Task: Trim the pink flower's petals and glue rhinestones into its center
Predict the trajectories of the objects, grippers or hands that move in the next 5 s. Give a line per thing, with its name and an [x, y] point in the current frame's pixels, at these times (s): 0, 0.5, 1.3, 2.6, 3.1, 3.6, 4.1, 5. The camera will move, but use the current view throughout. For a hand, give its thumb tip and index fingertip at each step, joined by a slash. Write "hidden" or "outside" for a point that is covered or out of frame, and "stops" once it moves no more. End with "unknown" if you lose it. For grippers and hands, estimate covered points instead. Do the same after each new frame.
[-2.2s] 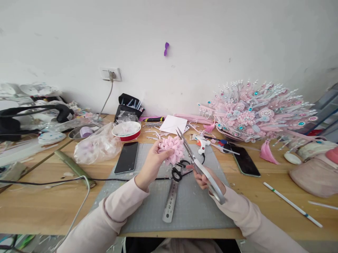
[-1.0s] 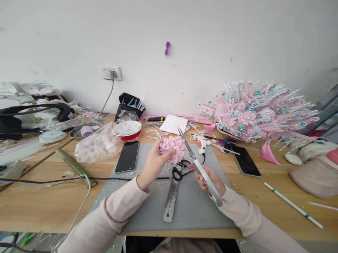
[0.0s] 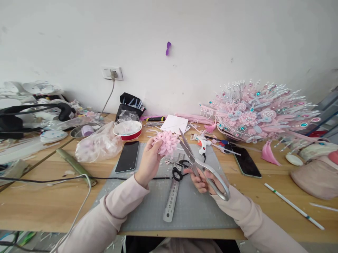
pink fabric flower: [167, 143] [166, 142] [164, 143] [165, 144] [159, 139] [167, 144] [172, 149] [170, 148]
left hand: [163, 140]/[163, 140] [164, 140]/[161, 140] [168, 142]/[161, 137] [168, 142]/[162, 139] [161, 138]/[155, 135] [167, 142]/[162, 141] [173, 146]/[165, 144] [170, 144]/[165, 145]
right hand: [204, 174]/[187, 173] [205, 173]/[187, 176] [200, 177]/[188, 176] [194, 185]/[183, 175] [203, 178]/[187, 173] [206, 177]/[189, 174] [205, 177]/[189, 172] [206, 171]/[189, 173]

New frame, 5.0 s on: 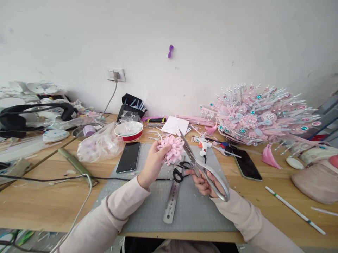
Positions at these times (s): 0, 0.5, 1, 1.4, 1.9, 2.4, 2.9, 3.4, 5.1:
pink fabric flower: [172, 149] [172, 149] [172, 151] [178, 156] [180, 158] [176, 152] [175, 150] [165, 142] [172, 153]
left hand: [172, 146]/[166, 146] [172, 145]/[167, 147] [172, 146]/[166, 145] [178, 152]/[173, 152] [180, 154]/[177, 154] [174, 150]/[169, 149] [166, 144]/[171, 143] [153, 136]/[162, 135] [169, 144]/[169, 150]
right hand: [207, 173]/[190, 175] [208, 177]/[190, 175] [202, 182]/[187, 175] [192, 178]/[186, 172] [190, 179]/[186, 172] [195, 167]/[189, 167] [195, 172]/[190, 167] [194, 169]/[194, 168] [191, 158]/[193, 157]

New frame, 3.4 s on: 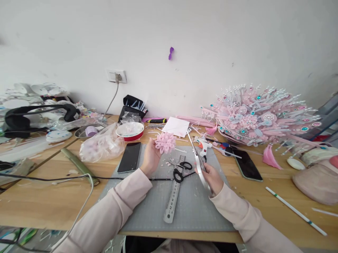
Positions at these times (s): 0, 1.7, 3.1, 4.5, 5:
pink fabric flower: [165, 143] [172, 153] [178, 148] [160, 138] [161, 139]
left hand: [153, 137]/[162, 136] [169, 145]/[170, 150] [174, 147]/[176, 149] [155, 137]/[162, 137] [156, 138]/[162, 139]
right hand: [194, 169]/[194, 168] [191, 158]/[193, 157] [186, 146]/[182, 147] unknown

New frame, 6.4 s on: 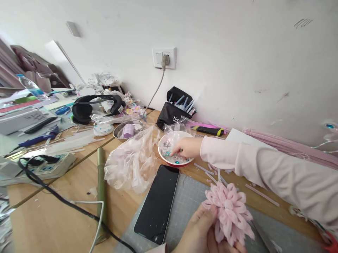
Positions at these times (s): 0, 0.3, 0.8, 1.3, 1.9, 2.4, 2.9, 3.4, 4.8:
pink fabric flower: [229, 212] [231, 214] [231, 214] [232, 215] [230, 217] [235, 233] [229, 224] [236, 229] hidden
left hand: [215, 204]/[231, 209] [218, 204]/[232, 211] [220, 206]/[236, 212] [218, 205]/[236, 211] [220, 210]/[232, 217] [231, 226]/[233, 237] [229, 221]/[229, 220] [242, 239]/[235, 227] unknown
right hand: [180, 156]/[171, 158] [173, 161]/[162, 157] [164, 160]/[163, 161] [165, 160]/[162, 161] [206, 171]/[205, 175] [253, 240]/[241, 234] [252, 242]/[235, 227] [248, 229]/[247, 229] outside

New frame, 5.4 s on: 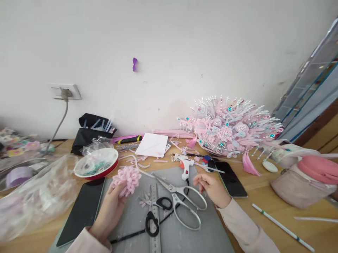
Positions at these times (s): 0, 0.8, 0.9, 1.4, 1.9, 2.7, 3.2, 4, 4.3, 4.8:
pink fabric flower: [126, 181] [128, 179] [129, 179] [138, 183] [138, 181] [141, 186] [140, 186] [140, 186] [139, 185] [138, 184]
white hot glue gun: [185, 164] [186, 163] [186, 163] [187, 157] [186, 164] [175, 179] [173, 183] [175, 172] [181, 161] [171, 166]
left hand: [129, 181]/[127, 177] [125, 182]/[128, 180] [127, 182]/[130, 180] [133, 183]/[136, 185] [135, 181]/[136, 181] [137, 185]/[139, 185] [139, 184]/[139, 185] [137, 184]/[137, 186] [135, 182]/[136, 186] [133, 183]/[135, 184]
right hand: [197, 182]/[194, 183] [184, 171]/[188, 178] [184, 169]/[188, 176] [185, 168]/[184, 169] [178, 178]/[181, 173] [171, 188]/[173, 184] [173, 188]/[172, 186] [174, 181]/[177, 180] [184, 166]/[185, 173] [177, 174]/[180, 173]

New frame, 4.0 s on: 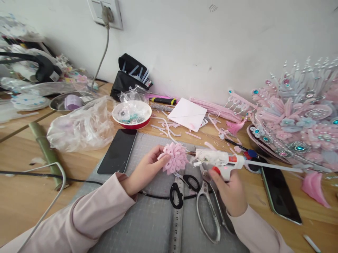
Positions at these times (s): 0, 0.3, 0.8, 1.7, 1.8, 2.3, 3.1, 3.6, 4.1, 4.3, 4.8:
pink fabric flower: [174, 158] [174, 157] [173, 156] [178, 161] [178, 161] [178, 161] [177, 162] stops
white hot glue gun: [219, 160] [226, 149] [218, 152] stops
left hand: [172, 155]/[170, 156] [170, 153]/[169, 155] [169, 153]/[169, 153] [174, 162]/[174, 158] [174, 162]/[174, 159] [174, 163]/[174, 159] [175, 164]/[175, 160] [176, 165]/[175, 160] [176, 165]/[175, 160] [176, 166]/[178, 162] [177, 168]/[179, 165]
right hand: [212, 168]/[214, 167] [226, 156]/[222, 163] [219, 163]/[220, 162] [205, 174]/[204, 172] [202, 176]/[202, 174] [196, 180]/[196, 176] [186, 167]/[180, 168] [182, 166]/[178, 167] [186, 164]/[187, 169] stops

